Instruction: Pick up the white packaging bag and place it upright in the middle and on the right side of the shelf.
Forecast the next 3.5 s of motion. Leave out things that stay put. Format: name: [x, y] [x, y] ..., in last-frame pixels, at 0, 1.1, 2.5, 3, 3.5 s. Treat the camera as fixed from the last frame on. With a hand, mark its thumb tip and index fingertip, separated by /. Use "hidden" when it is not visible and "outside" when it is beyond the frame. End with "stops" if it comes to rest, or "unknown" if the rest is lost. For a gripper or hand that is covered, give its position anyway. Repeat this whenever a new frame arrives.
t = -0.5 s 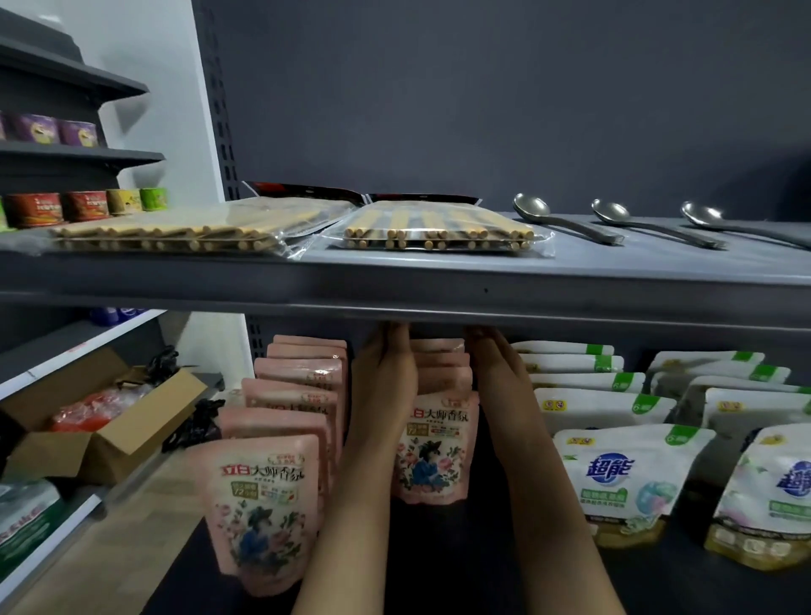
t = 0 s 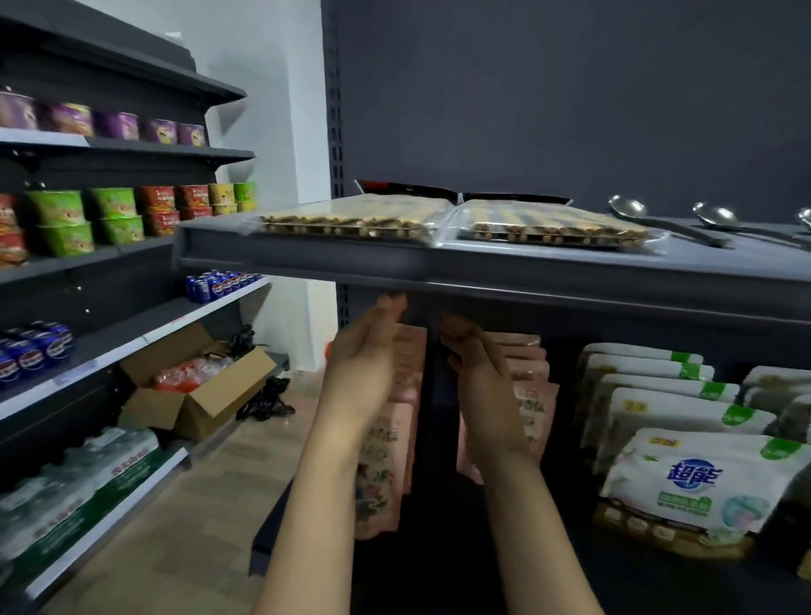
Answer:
pink detergent pouch: [376, 472] [347, 462] [354, 456] stops
left hand: [387, 297]/[406, 287] [304, 401]/[364, 418] [303, 401]/[354, 410] unknown
right hand: [456, 337]/[432, 324] [419, 450]/[375, 449] [432, 440]/[392, 434] unknown

